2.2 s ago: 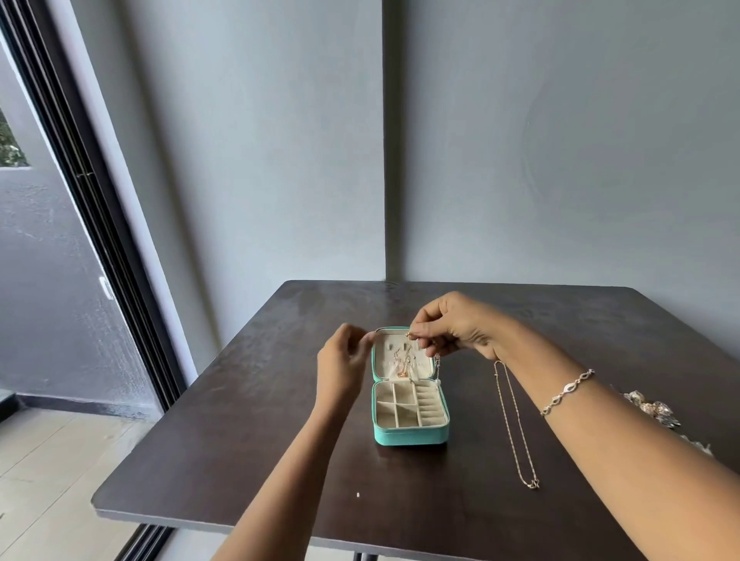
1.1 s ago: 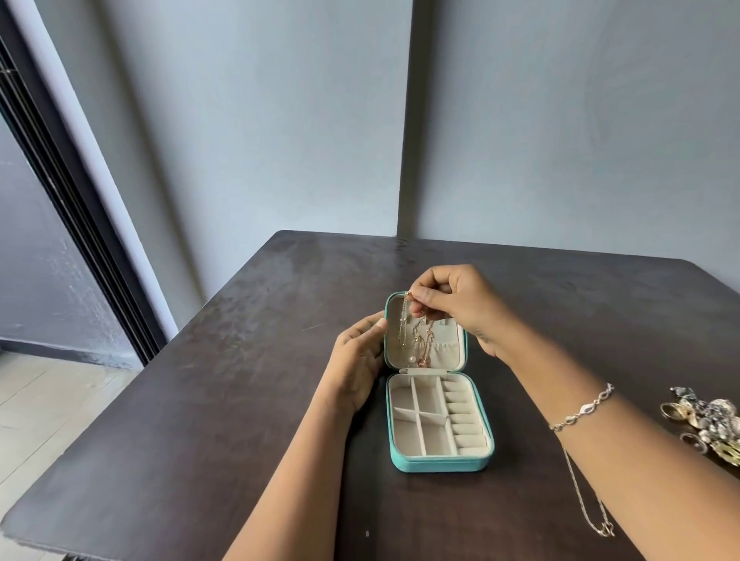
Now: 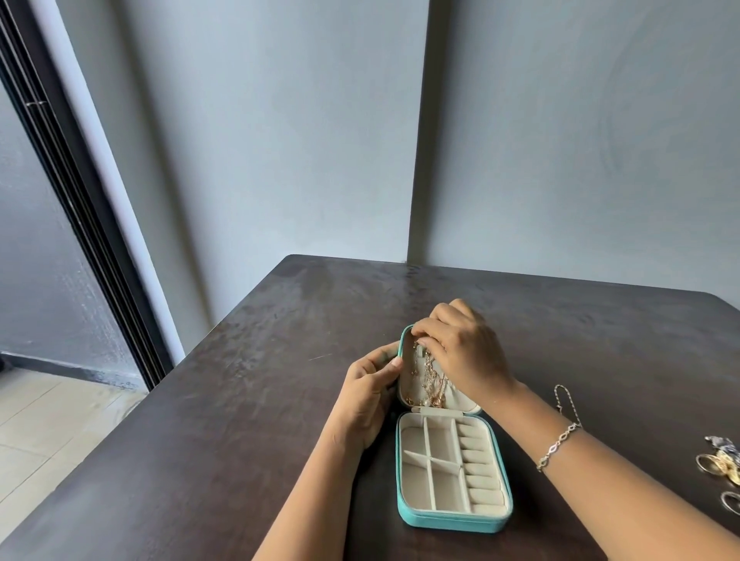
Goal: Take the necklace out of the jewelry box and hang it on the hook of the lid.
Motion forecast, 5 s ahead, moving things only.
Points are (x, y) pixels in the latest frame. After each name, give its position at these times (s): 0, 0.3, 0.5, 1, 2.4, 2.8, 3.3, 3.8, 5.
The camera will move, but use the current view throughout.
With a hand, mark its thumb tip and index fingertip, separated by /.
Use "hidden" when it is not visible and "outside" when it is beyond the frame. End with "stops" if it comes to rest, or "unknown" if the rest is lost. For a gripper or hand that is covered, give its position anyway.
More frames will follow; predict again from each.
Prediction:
gold chain necklace with pendant: (571, 414) (571, 414) (571, 414) (571, 414) (596, 491) (588, 490) (599, 475) (580, 510) (620, 466)
left hand: (410, 360)/(421, 347) (408, 361)/(418, 343) (405, 364)/(416, 345) (399, 359)/(400, 339) (559, 381)/(565, 377) (553, 383)/(546, 377) (542, 355)/(556, 368) (510, 339)/(521, 357) (666, 434)/(656, 411)
right hand: (425, 344)/(421, 336) (431, 345)/(424, 331) (443, 336)/(438, 329) (549, 398)/(547, 397) outside outside outside outside (664, 487)/(645, 388)

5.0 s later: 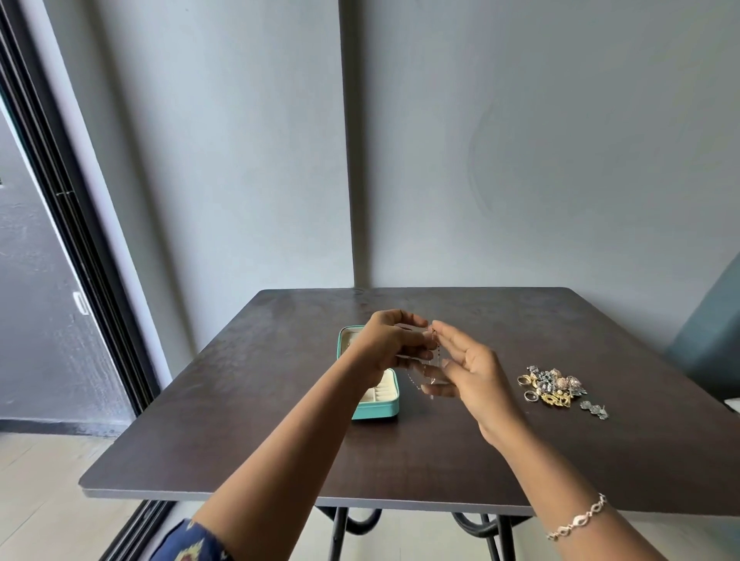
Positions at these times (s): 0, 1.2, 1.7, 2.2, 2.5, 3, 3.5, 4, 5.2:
gold chain necklace with pendant: (424, 356) (413, 349) (393, 337) (386, 328) (385, 331) (382, 344) (389, 353) (389, 355) (448, 360)
left hand: (433, 334)/(430, 325) (382, 336)/(386, 326) (365, 355)/(365, 348) (343, 344)/(337, 345) (348, 352)/(347, 345) (346, 343)/(348, 329) (350, 341)/(354, 328) stops
right hand: (437, 359)/(431, 319) (442, 365)/(448, 352) (399, 313)/(398, 300) (390, 309)/(385, 299) (381, 311)/(376, 303) (377, 322)/(371, 313) (384, 323)/(377, 328) (386, 318)/(384, 332) (393, 353)/(401, 334)

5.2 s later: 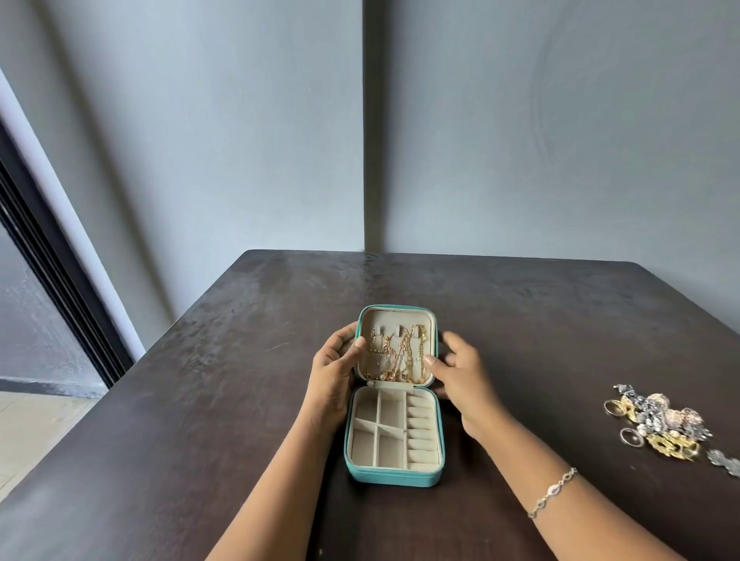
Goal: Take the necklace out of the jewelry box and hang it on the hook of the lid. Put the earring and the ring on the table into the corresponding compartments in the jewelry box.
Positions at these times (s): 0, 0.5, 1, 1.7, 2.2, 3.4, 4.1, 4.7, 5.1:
turquoise jewelry box: (395, 396) (476, 405) (507, 424) (503, 419) (500, 420) (506, 432) stops
gold ring: (614, 407) (614, 407) (614, 407) (614, 407) (614, 407) (614, 407) (613, 410) (491, 442) (489, 442)
left hand: (366, 340)/(372, 325) (432, 373)/(444, 358) (459, 420)/(462, 368) (456, 406)/(460, 374) (454, 409)/(452, 377) (448, 439)/(453, 410) (450, 441)/(455, 410) (485, 446)/(488, 430) (481, 447)/(485, 445)
right hand: (426, 358)/(435, 329) (503, 365)/(505, 339) (528, 383)/(516, 365) (534, 392)/(543, 358) (532, 410)/(528, 367) (645, 408)/(632, 398) (611, 409)/(618, 406) (490, 460)/(506, 449) (495, 463)/(495, 443)

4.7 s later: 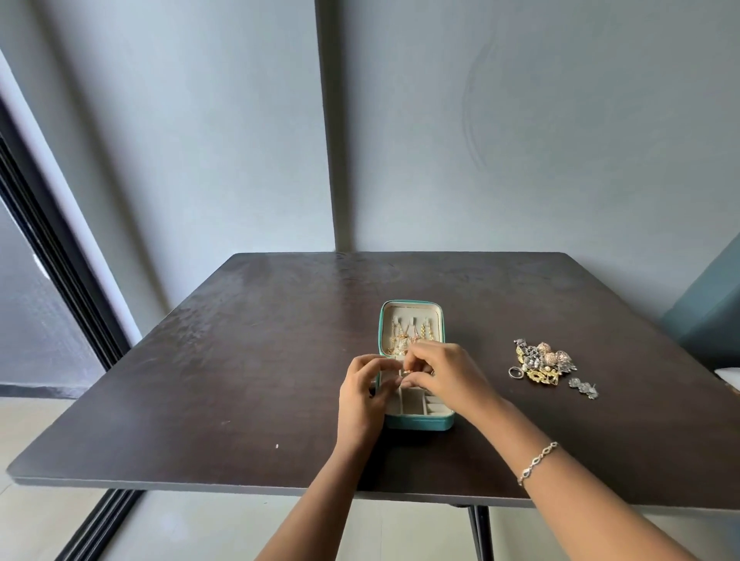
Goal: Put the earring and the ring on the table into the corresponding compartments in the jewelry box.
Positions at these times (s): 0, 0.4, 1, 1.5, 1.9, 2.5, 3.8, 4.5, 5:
gold ring: (402, 372) (401, 372) (442, 352) (432, 362) (431, 362) stops
left hand: (398, 376)/(401, 365) (397, 377)/(397, 374) (380, 371)/(386, 350) (375, 378)/(387, 347) (377, 377)/(388, 348) (377, 377)/(389, 350) (377, 378)/(388, 353) stops
right hand: (400, 383)/(410, 375) (403, 385)/(403, 371) (445, 358)/(443, 351) (433, 369)/(432, 361) (435, 367)/(433, 362) (431, 362)/(429, 359) (448, 360)/(436, 359) (530, 363)/(522, 358) (524, 345)/(524, 354)

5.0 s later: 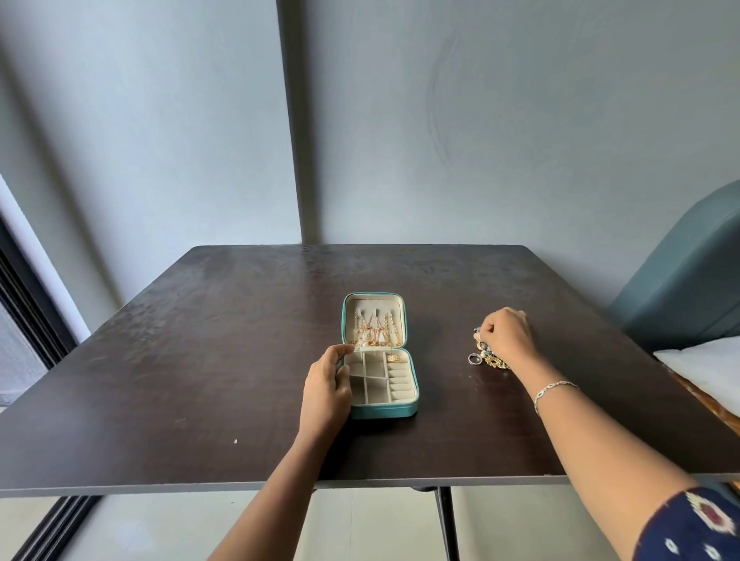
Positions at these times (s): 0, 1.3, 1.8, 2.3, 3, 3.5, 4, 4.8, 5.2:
ring tangled with silver dangling earring: (479, 334) (461, 341) (448, 346) (447, 348) (460, 342) (456, 334) (452, 340) stops
left hand: (342, 367)/(352, 348) (343, 364)/(356, 354) (342, 366)/(358, 356) (355, 357)/(361, 343) (453, 336)/(447, 329) (453, 334)/(444, 334) (447, 332)/(445, 332) (448, 331)/(439, 331) (444, 327)/(436, 326)
right hand: (483, 332)/(483, 341) (454, 327)/(455, 331) (456, 339)/(445, 335) (449, 341)/(447, 332) (465, 339)/(463, 324) (460, 342)/(461, 324) (452, 347)/(450, 325) (461, 343)/(456, 326) (470, 339)/(461, 329)

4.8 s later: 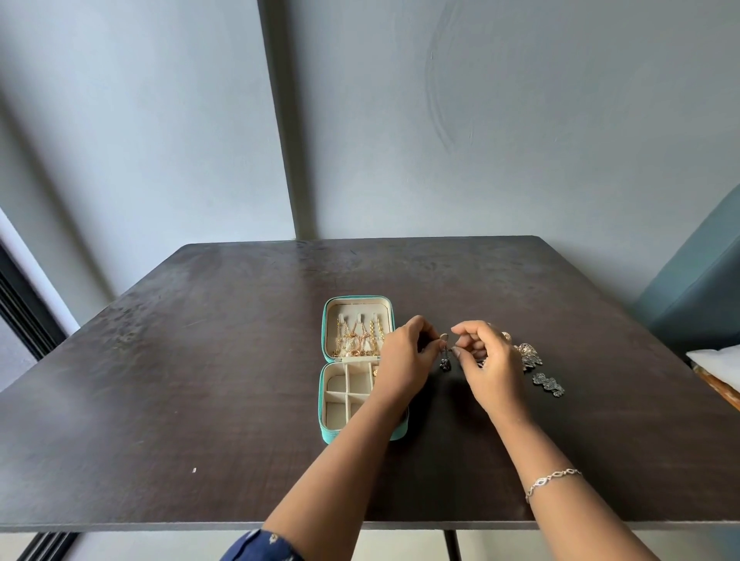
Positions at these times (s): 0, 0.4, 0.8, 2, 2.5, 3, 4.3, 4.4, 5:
right hand: (460, 350)/(454, 331) (471, 346)/(460, 335) (472, 348)/(458, 342) (458, 340)/(455, 338) (456, 359)/(445, 333) (437, 362)/(446, 354) (448, 345)/(458, 347) (447, 343)/(456, 347) (459, 351)/(449, 337)

